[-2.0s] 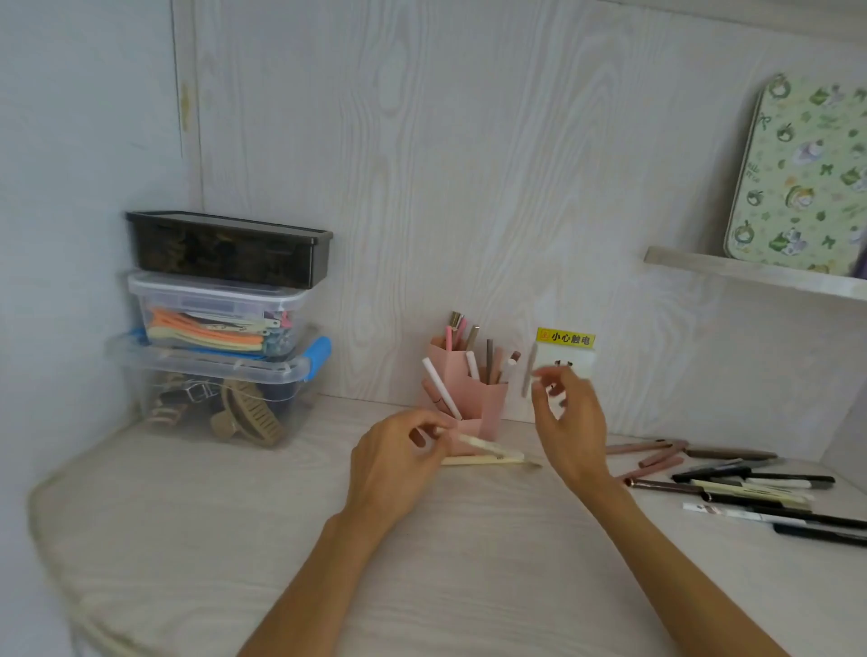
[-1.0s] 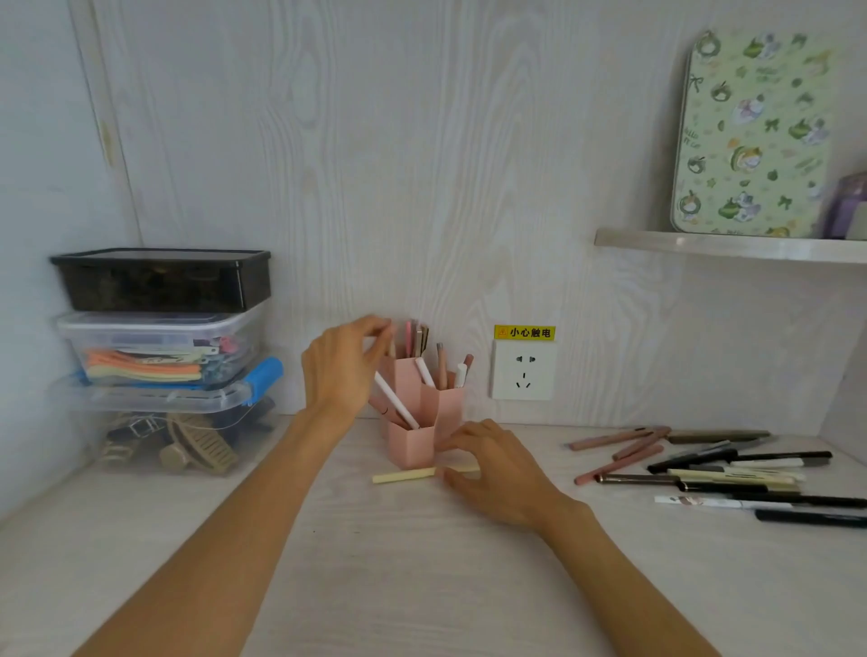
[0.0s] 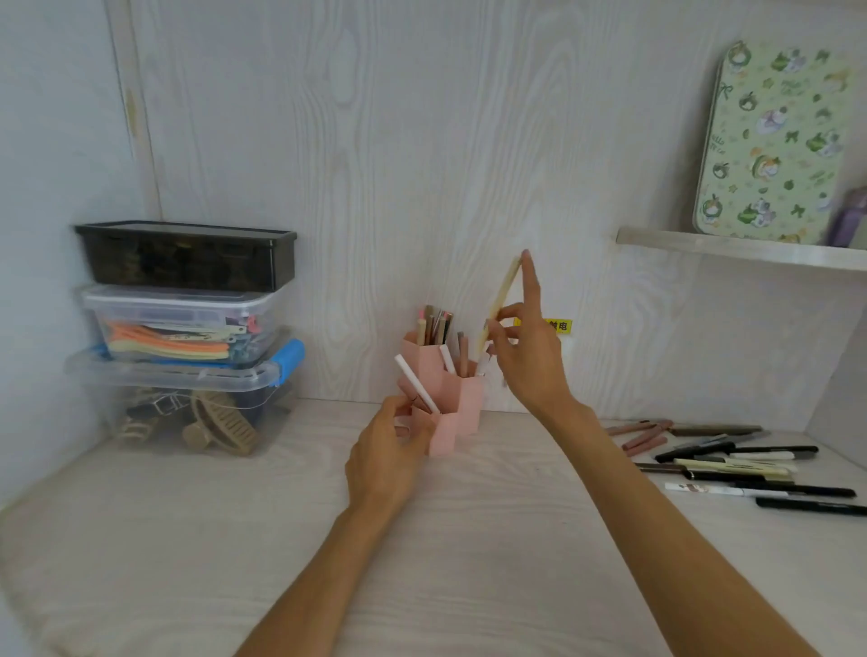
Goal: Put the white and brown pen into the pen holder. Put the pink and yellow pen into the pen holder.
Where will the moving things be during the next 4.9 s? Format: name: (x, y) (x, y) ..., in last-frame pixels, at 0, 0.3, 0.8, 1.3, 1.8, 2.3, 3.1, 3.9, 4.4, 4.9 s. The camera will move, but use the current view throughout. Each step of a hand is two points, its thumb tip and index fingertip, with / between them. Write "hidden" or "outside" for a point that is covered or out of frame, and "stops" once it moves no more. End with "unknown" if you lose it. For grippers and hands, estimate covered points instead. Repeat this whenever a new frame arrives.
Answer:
yellow pen: (499, 305) (455, 355) stops
dusty pink pen: (643, 446) (643, 446) (643, 446) (616, 448) (491, 378) (442, 277) (402, 295) (407, 331) stops
pale yellow pen: (729, 466) (729, 466) (729, 466) (729, 466) (729, 466) (559, 427) (553, 427) (600, 397) (540, 349) (473, 354)
brown pen with silver tip: (658, 467) (658, 467) (658, 467) (658, 467) (658, 467) (658, 467) (658, 467) (543, 447) (482, 455) (471, 450)
left hand: (430, 411)/(420, 407) (435, 414)/(400, 405) (528, 441)/(522, 438) (570, 447)/(575, 444) (457, 352)/(456, 336) (410, 237)/(401, 226) (393, 261)/(386, 248) (551, 474)/(530, 435) (453, 468)/(462, 448) (437, 449)/(435, 444)
right hand: (493, 319)/(531, 252) (466, 350)/(474, 360) (661, 432)/(656, 422) (638, 454)/(645, 430) (549, 431)/(559, 411) (541, 433)/(525, 420) (526, 426)/(521, 421) (599, 378)/(597, 368) (564, 334)/(596, 309) (487, 354)/(488, 321)

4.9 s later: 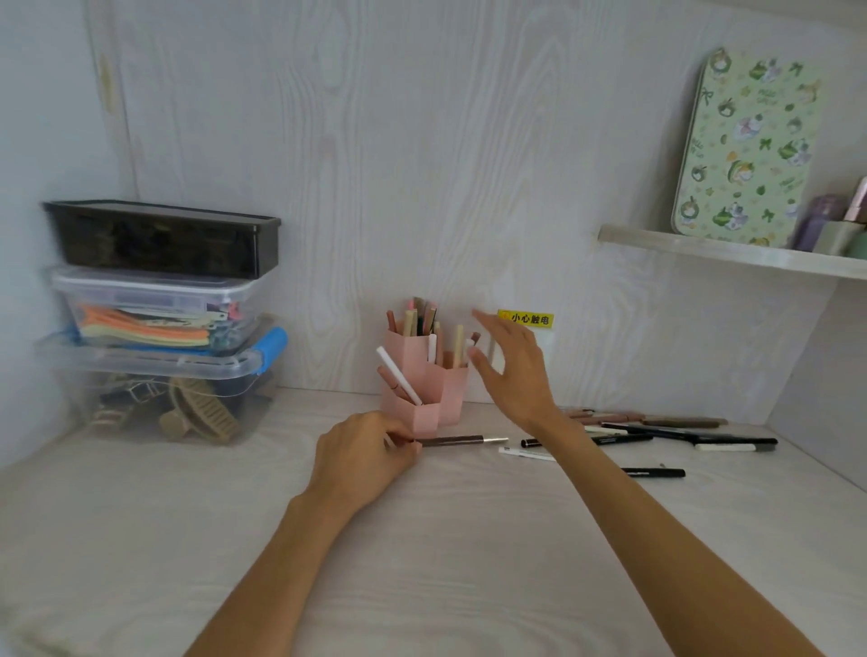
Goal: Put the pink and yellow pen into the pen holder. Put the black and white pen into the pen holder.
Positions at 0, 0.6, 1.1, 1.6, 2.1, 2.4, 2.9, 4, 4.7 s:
brown pen with silver tip: (454, 440) (406, 352) (396, 358) (388, 363) stops
white patterned pen: (531, 454) (516, 446) (522, 450) (539, 446) (535, 443) (438, 322) hidden hidden hidden
black pen with gold tip: (535, 442) (520, 439) (520, 444) (534, 437) (538, 424) (538, 424) (538, 424) (487, 439) (435, 437)
black marker pen: (642, 471) (642, 471) (642, 471) (642, 471) (642, 471) (642, 471) (603, 469) (542, 443) (492, 321)
left hand: (420, 439)/(418, 434) (393, 323)/(379, 308) (398, 354)/(390, 331) (503, 450)/(502, 449) (505, 434)/(502, 431) (400, 263)/(395, 252) (409, 309)/(400, 305) (448, 441)/(458, 432) (405, 436)/(404, 426)
right hand: (472, 347)/(474, 314) (516, 444)/(501, 432) (509, 451)/(509, 432) (547, 439)/(523, 430) (562, 425)/(544, 418) (506, 439)/(490, 422) (616, 439)/(592, 419) (547, 443)/(560, 447) (488, 310)/(490, 321)

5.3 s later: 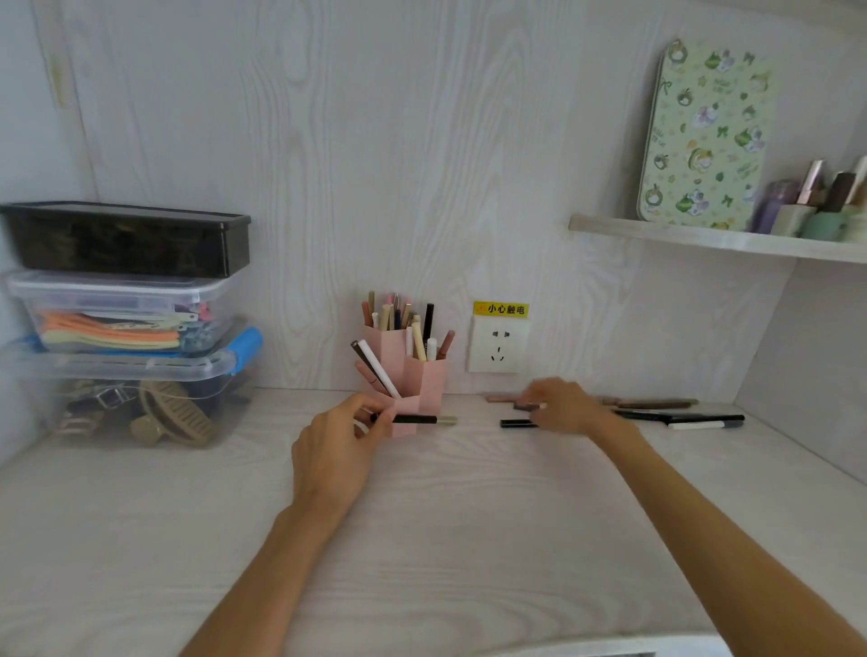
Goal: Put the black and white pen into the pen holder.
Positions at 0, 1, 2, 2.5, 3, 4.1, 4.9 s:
black pen with gold tip: (410, 419) (393, 354) (388, 368) stops
long black pen: (531, 423) (514, 416) (539, 335) (487, 337) (447, 339) (447, 339) hidden
white pen with grey cap: (534, 406) (534, 406) (534, 406) (534, 406) (555, 411) (428, 348) hidden
slim black pen: (639, 414) (639, 414) (639, 414) (639, 414) (637, 414) (512, 425) (508, 398)
pink hexagonal pen holder: (402, 381) (402, 381) (402, 381) (402, 381) (402, 381) (402, 381) (416, 393)
left hand: (393, 411)/(390, 410) (377, 329)/(369, 308) (379, 386)/(367, 359) (403, 423)/(403, 420) (461, 445)/(466, 442) (411, 341)/(402, 323) (443, 338)/(447, 327)
right hand: (534, 410)/(516, 404) (531, 416)/(528, 408) (550, 329)/(579, 310) (441, 322)/(432, 303) (591, 415)/(596, 394) (511, 423)/(492, 412) (503, 394)/(495, 384)

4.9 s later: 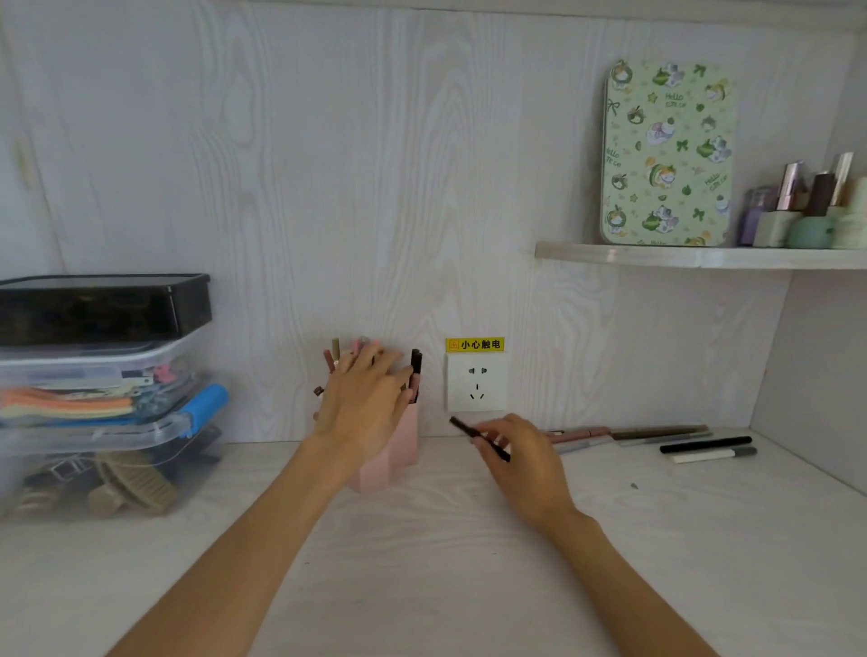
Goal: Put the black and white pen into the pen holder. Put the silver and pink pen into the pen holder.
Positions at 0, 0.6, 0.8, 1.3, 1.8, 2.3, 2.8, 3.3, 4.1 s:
slim black pen: (484, 440) (477, 363) (421, 356) (425, 386) (425, 386) (425, 386) (425, 386) (425, 386) hidden
silver pen: (583, 443) (583, 443) (583, 443) (583, 443) (528, 476) (544, 482) (538, 514) (332, 322) hidden
silver pen: (664, 439) (664, 439) (664, 439) (664, 439) (664, 439) (683, 436) (596, 463) (491, 473) (501, 393)
left hand: (406, 382)/(412, 369) (358, 469)/(364, 454) (359, 468)/(364, 458) (370, 464)/(374, 447) (472, 473)/(479, 450) (482, 469)/(493, 453) (504, 477)/(528, 481) (342, 328)/(291, 258) (351, 441)/(347, 427)
right hand: (476, 437)/(468, 426) (495, 349)/(524, 319) (421, 348)/(429, 309) (523, 395)/(505, 381) (549, 464)/(528, 451) (626, 457)/(636, 433) (577, 465)/(557, 459) (454, 478)/(442, 477) (512, 371)/(514, 360)

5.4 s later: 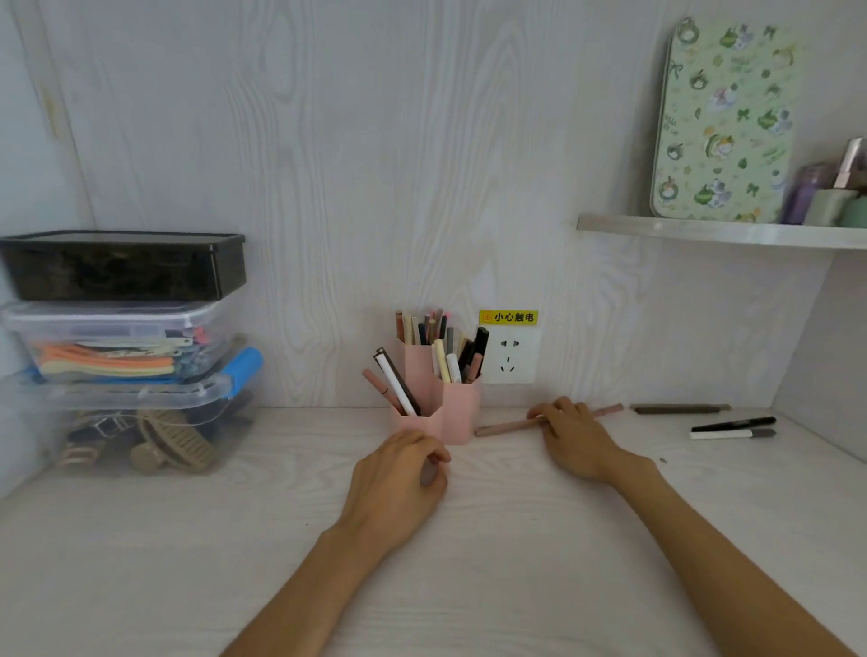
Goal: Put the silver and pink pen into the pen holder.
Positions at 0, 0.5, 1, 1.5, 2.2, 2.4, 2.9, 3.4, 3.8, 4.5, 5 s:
thin lilac brush pen: hidden (507, 438) (515, 462) (484, 436) hidden hidden hidden hidden hidden hidden hidden
rose-brown pen with silver tip: (515, 425) (521, 447) (528, 457) (533, 460) (486, 462) (483, 470) (647, 372) (604, 371) (529, 335) (464, 353) hidden
dusty pink pen: (599, 412) (612, 417) (630, 424) (634, 442) (634, 442) (634, 442) (634, 442) (547, 470) (442, 443) (363, 390) (404, 386)
left hand: (449, 461)/(452, 453) (484, 483)/(472, 454) (526, 473)/(502, 455) (453, 423)/(464, 417) (435, 303)/(432, 307) (429, 330)/(423, 315) (587, 443)/(568, 426) (501, 457)/(503, 453) (400, 426)/(405, 408) (333, 369)/(321, 362) (396, 405)/(380, 360)
right hand: (546, 427)/(530, 416) (551, 451)/(536, 446) (557, 450)/(530, 440) (543, 453)/(525, 456) (500, 453)/(474, 439) (489, 461)/(469, 453) (674, 371)/(677, 368) (630, 375)/(660, 371) (554, 320)/(579, 302) (514, 415)/(507, 364) (656, 432)/(649, 409)

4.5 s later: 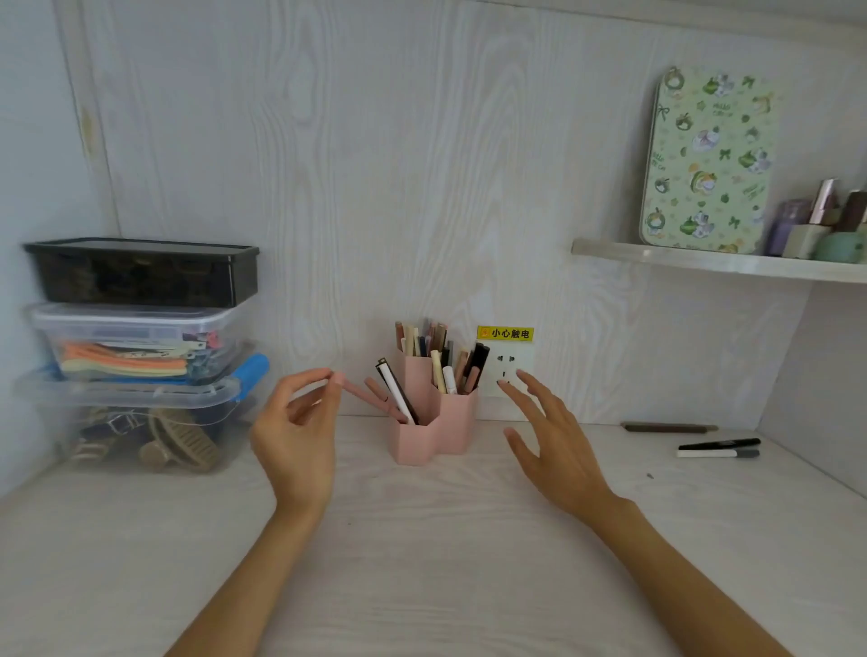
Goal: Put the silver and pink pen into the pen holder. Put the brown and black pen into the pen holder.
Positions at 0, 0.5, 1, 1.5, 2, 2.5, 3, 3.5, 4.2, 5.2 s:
dusty pink pen: (366, 396) (403, 396) (403, 390) (403, 390) (403, 390) (403, 390) (403, 390) (403, 390) (403, 390) hidden
thin brown pen: (668, 424) (668, 424) (668, 424) (608, 448) (535, 477) (431, 458) (406, 310) (421, 338) hidden hidden
dark olive-brown pen: (668, 428) (668, 428) (668, 428) (600, 453) (532, 477) (453, 467) (453, 467) (453, 467) (429, 447) (415, 440)
white pen with grey cap: (718, 454) (718, 454) (696, 446) (634, 463) (563, 482) (495, 493) (501, 486) (516, 474) (476, 465) (445, 343)
black pen: (719, 443) (719, 443) (694, 436) (687, 441) (569, 468) (502, 460) (487, 458) stops
left hand: (338, 376)/(328, 368) (395, 413)/(382, 370) (598, 436)/(601, 413) (671, 451)/(641, 424) (527, 470)/(528, 463) (431, 456)/(435, 451) (397, 276)/(367, 255) (413, 335)/(408, 322) (406, 442)/(414, 438) (387, 422)/(377, 416)
right hand: (507, 427)/(502, 378) (644, 448)/(638, 426) (691, 453)/(683, 420) (674, 444)/(660, 424) (561, 479)/(536, 448) (478, 457)/(457, 434) (498, 440)/(478, 442) (543, 450)/(507, 436) (510, 462)/(501, 441) (467, 316)/(470, 301)

